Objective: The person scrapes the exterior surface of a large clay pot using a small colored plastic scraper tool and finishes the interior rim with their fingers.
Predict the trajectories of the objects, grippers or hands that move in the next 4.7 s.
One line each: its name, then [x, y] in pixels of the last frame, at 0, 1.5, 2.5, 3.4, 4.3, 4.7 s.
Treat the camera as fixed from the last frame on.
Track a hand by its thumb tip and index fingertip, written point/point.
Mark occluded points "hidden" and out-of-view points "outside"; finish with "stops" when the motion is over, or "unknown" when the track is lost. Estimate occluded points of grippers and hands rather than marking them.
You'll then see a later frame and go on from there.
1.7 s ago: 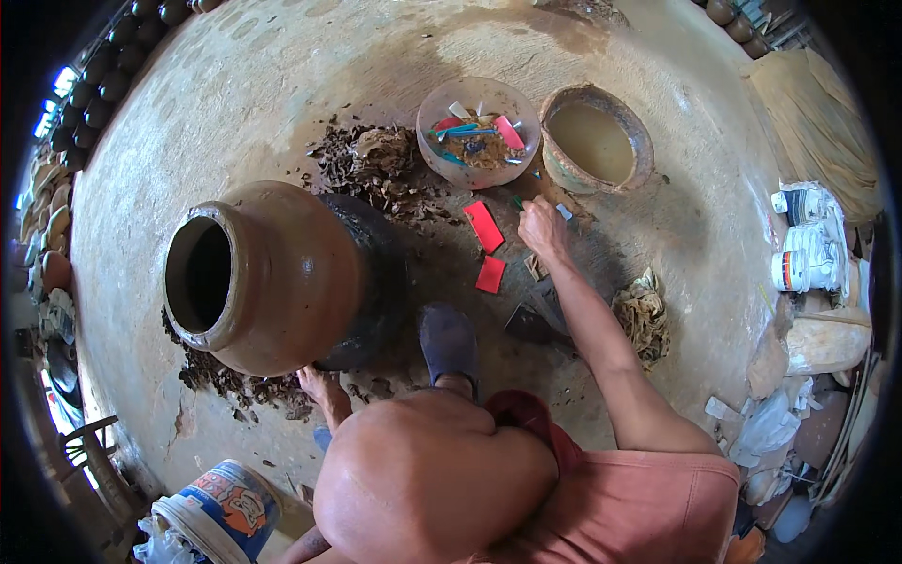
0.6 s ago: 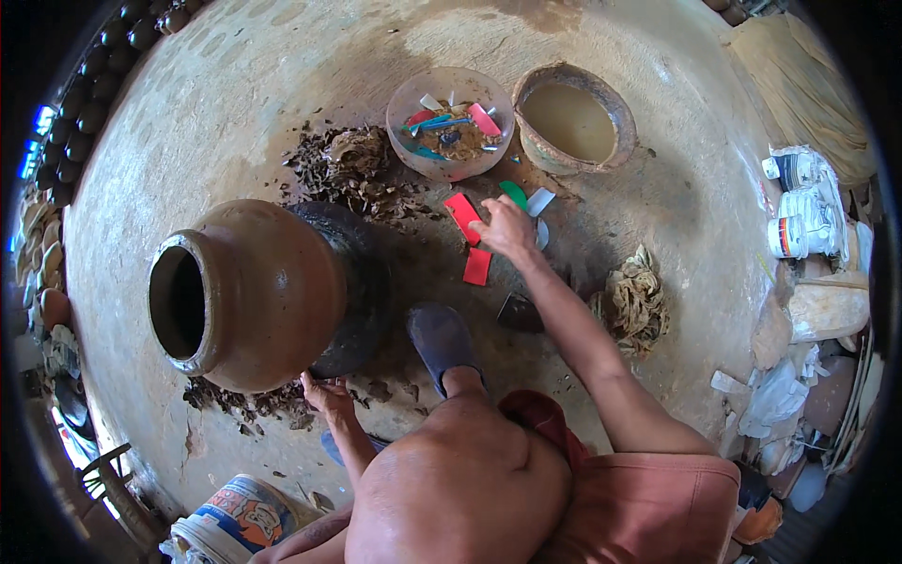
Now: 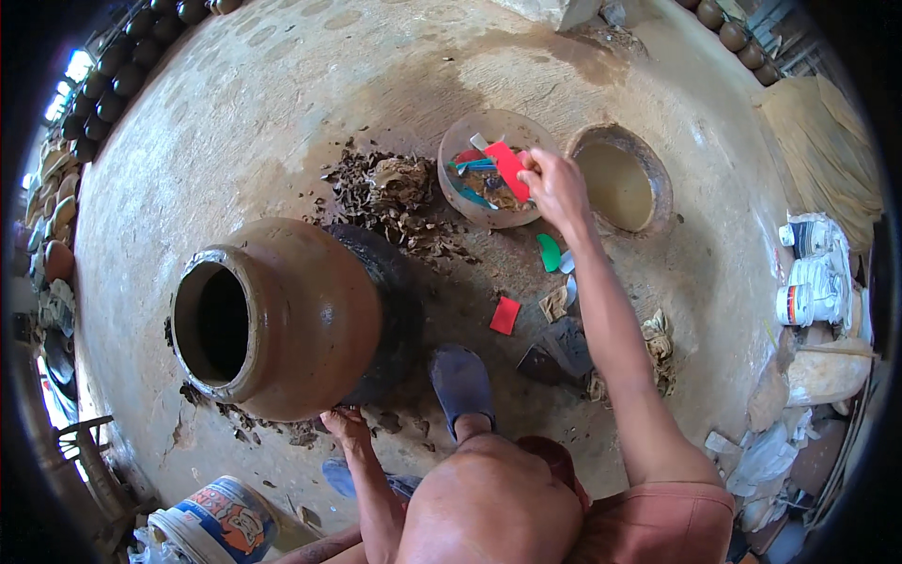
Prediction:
long red plastic scraper: [509, 169] [480, 137] [361, 273] [363, 286] [373, 292] [368, 287]
dark round pottery wheel: [386, 313] [388, 308] [356, 329] [351, 327] [361, 329] [352, 331]
left hand: [316, 395]/[323, 379] [322, 397]/[330, 387] [346, 391]/[365, 385] [316, 385]/[330, 377] [322, 383]/[337, 378] [339, 382]/[367, 373]
right hand: [522, 173]/[528, 169] [487, 144]/[488, 136] [372, 287]/[361, 268] [381, 298]/[367, 278] [381, 310]/[374, 291] [388, 306]/[381, 290]

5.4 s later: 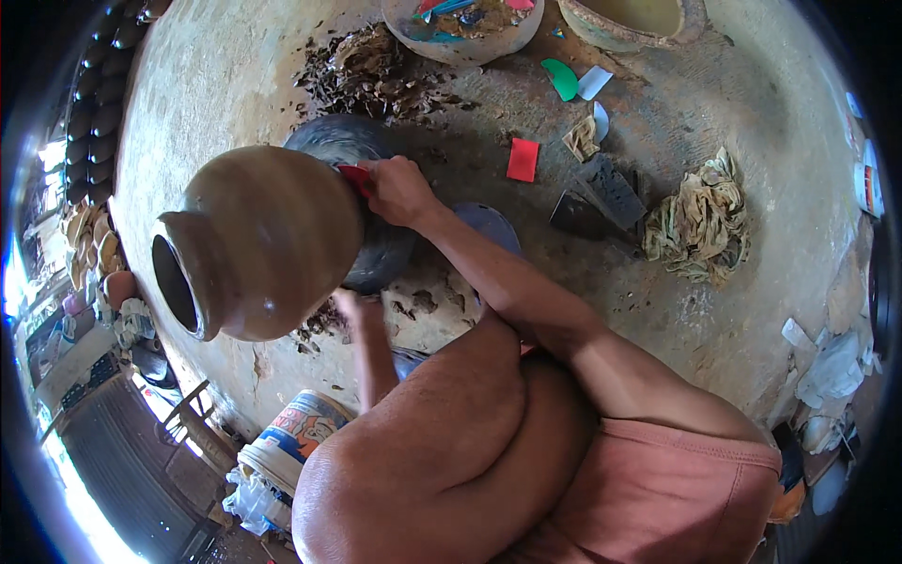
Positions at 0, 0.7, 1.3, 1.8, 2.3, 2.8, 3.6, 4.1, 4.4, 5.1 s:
long red plastic scraper: [357, 179] [359, 177] [370, 169] [363, 177] [372, 168] [360, 187] [378, 188] [348, 151] [348, 162] [368, 168]
large brown clay pot: [262, 244] [264, 239] [277, 231] [275, 237] [278, 226] [263, 244] [257, 256] [270, 245] [263, 244] [283, 237]
dark round pottery wheel: [371, 219] [373, 216] [389, 209] [385, 214] [388, 208] [374, 214] [367, 221] [384, 214] [378, 213] [394, 209]
left hand: [330, 280]/[352, 267] [334, 279]/[362, 269] [359, 273]/[382, 258] [389, 272]/[419, 265] [356, 275]/[384, 264] [334, 280]/[353, 273] [303, 268]/[314, 259] [348, 283]/[362, 274] [316, 278]/[333, 264] [372, 275]/[396, 266]
right hand: [378, 189]/[365, 176] [374, 191]/[364, 175] [376, 184]/[366, 169] [378, 194]/[366, 177] [379, 181]/[366, 169] [379, 206]/[364, 186] [397, 204]/[382, 192] [363, 166]/[343, 151] [369, 170]/[352, 157] [387, 178]/[374, 167]

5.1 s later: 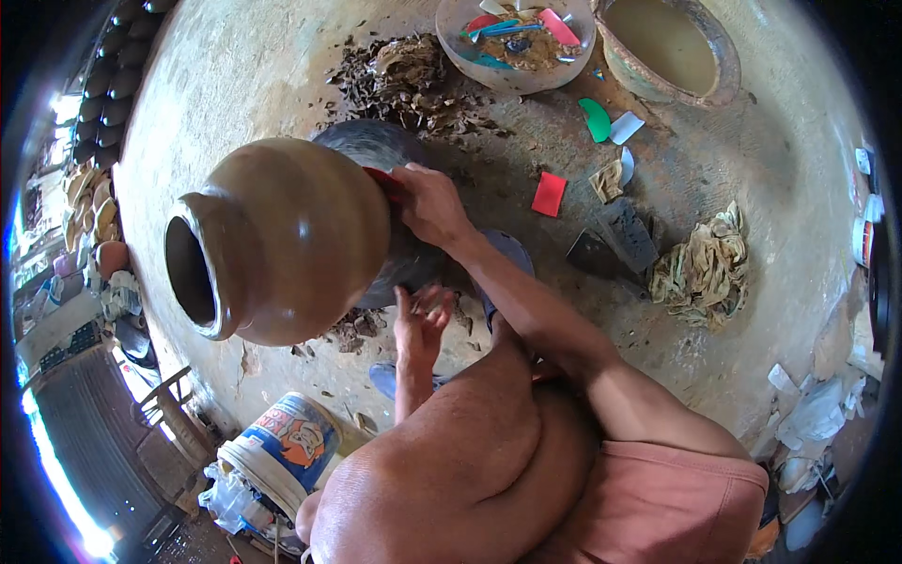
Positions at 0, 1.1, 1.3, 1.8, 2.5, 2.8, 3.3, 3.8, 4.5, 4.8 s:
long red plastic scraper: [385, 183] [349, 171] [364, 160] [372, 161] [380, 169] [352, 183] [376, 181] [387, 185] [385, 184] [374, 179]
large brown clay pot: [282, 243] [273, 247] [287, 238] [292, 230] [293, 233] [266, 244] [295, 234] [295, 226] [294, 228] [284, 222]
dark round pottery wheel: [400, 226] [392, 222] [406, 218] [410, 216] [411, 220] [383, 225] [412, 215] [413, 213] [414, 214] [403, 214]
left hand: [372, 292]/[396, 283] [326, 298]/[345, 284] [384, 289]/[413, 279] [369, 290]/[401, 284] [367, 297]/[392, 287] [320, 293]/[339, 278] [358, 288]/[375, 280] [386, 285]/[421, 278] [353, 286]/[379, 275] [322, 290]/[345, 279]
right hand: [403, 195]/[391, 183] [376, 182]/[358, 169] [391, 174]/[374, 160] [385, 175]/[368, 165] [392, 181]/[384, 173] [381, 191]/[373, 183] [389, 188]/[384, 184] [397, 191]/[393, 185] [405, 201]/[391, 185] [405, 200]/[380, 183]

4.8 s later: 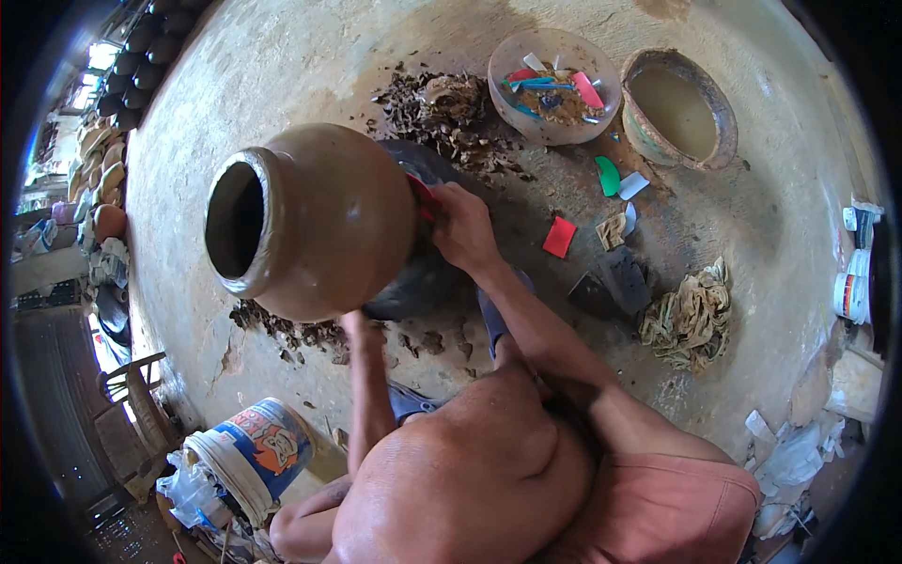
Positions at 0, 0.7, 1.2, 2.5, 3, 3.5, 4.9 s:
long red plastic scraper: [423, 196] [444, 202] [423, 205] [414, 215] [410, 222] [406, 195] [421, 184]
large brown clay pot: [313, 221] [333, 222] [312, 221] [301, 225] [294, 230] [288, 225] [320, 219]
dark round pottery wheel: [426, 240] [445, 239] [425, 241] [410, 243] [402, 244] [401, 241] [429, 235]
left hand: [335, 295]/[358, 290] [378, 299]/[407, 298] [357, 296]/[382, 292] [340, 298]/[361, 292] [355, 296]/[365, 290] [331, 281]/[335, 269] [413, 298]/[441, 297]
right hand: [446, 221]/[427, 200] [453, 227]/[439, 208] [446, 227]/[428, 204] [436, 242]/[428, 219] [444, 245]/[435, 225] [438, 224]/[427, 194] [459, 202]/[432, 180]

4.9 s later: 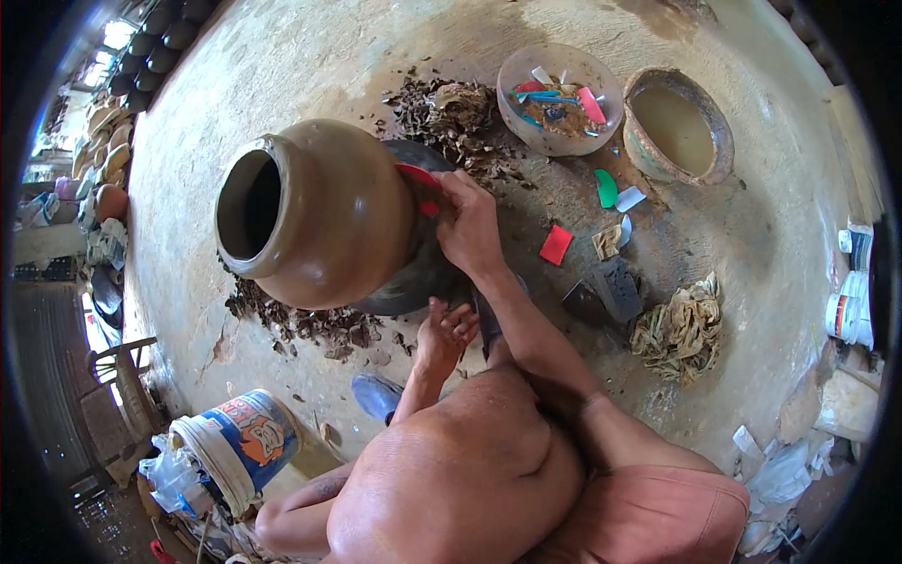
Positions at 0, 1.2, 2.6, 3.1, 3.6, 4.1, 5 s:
long red plastic scraper: [420, 182] [403, 187] [414, 187] [410, 184] [418, 183] [421, 164] [397, 180]
large brown clay pot: [317, 214] [309, 217] [328, 216] [327, 211] [335, 212] [358, 196] [352, 209]
dark round pottery wheel: [423, 237] [414, 236] [430, 235] [430, 236] [437, 236] [452, 246] [452, 245]
left hand: [405, 298]/[432, 299] [347, 297]/[366, 293] [372, 293]/[390, 290] [403, 292]/[429, 294] [399, 297]/[426, 301] [403, 288]/[428, 291] [386, 289]/[411, 287]
right hand: [455, 202]/[431, 179] [432, 216]/[415, 185] [445, 205]/[427, 184] [446, 206]/[425, 186] [443, 201]/[426, 185] [455, 197]/[406, 149] [449, 201]/[392, 164]

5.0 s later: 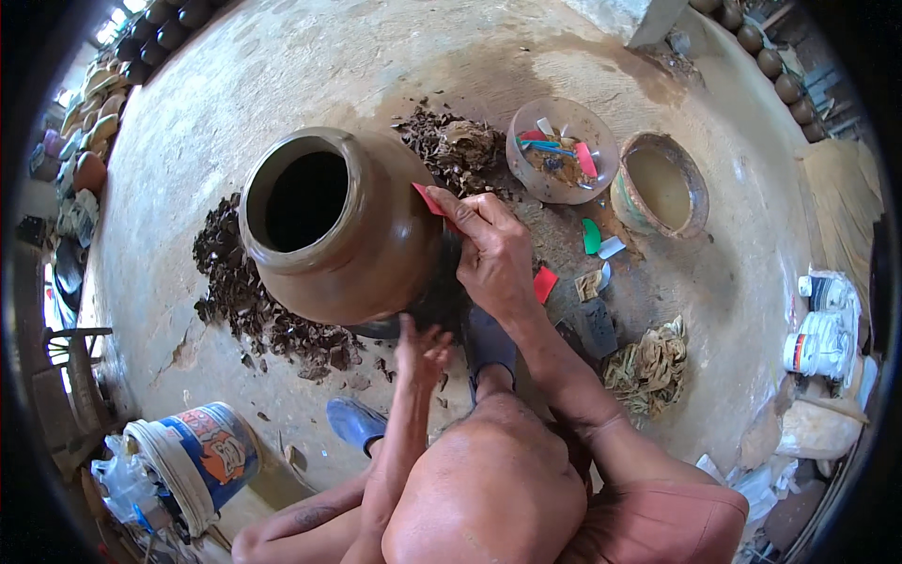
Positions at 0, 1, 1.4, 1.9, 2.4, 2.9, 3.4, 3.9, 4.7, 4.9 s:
long red plastic scraper: [430, 200] [412, 208] [421, 212] [406, 218] [401, 223] [392, 227] [399, 241] [401, 220] [409, 216] [407, 234]
large brown clay pot: [342, 226] [333, 227] [342, 220] [337, 221] [335, 221] [332, 219] [324, 224] [311, 224] [299, 228] [302, 232]
dark round pottery wheel: [437, 275] [423, 289] [431, 284] [424, 289] [421, 295] [418, 295] [411, 300] [402, 285] [402, 282] [406, 267]
left hand: [368, 311]/[390, 312] [357, 311]/[373, 306] [392, 314]/[417, 319] [372, 310]/[396, 308] [352, 311]/[377, 311] [346, 309]/[373, 305] [354, 304]/[379, 297] [303, 270]/[324, 256] [320, 303]/[347, 301] [374, 321]/[395, 316]
right hand: [472, 229]/[433, 184] [454, 240]/[412, 194] [458, 244]/[420, 198] [453, 243]/[403, 203] [452, 243]/[400, 204] [436, 250]/[396, 216] [436, 271]/[399, 231] [451, 239]/[429, 214] [453, 232]/[433, 206] [449, 250]/[433, 224]

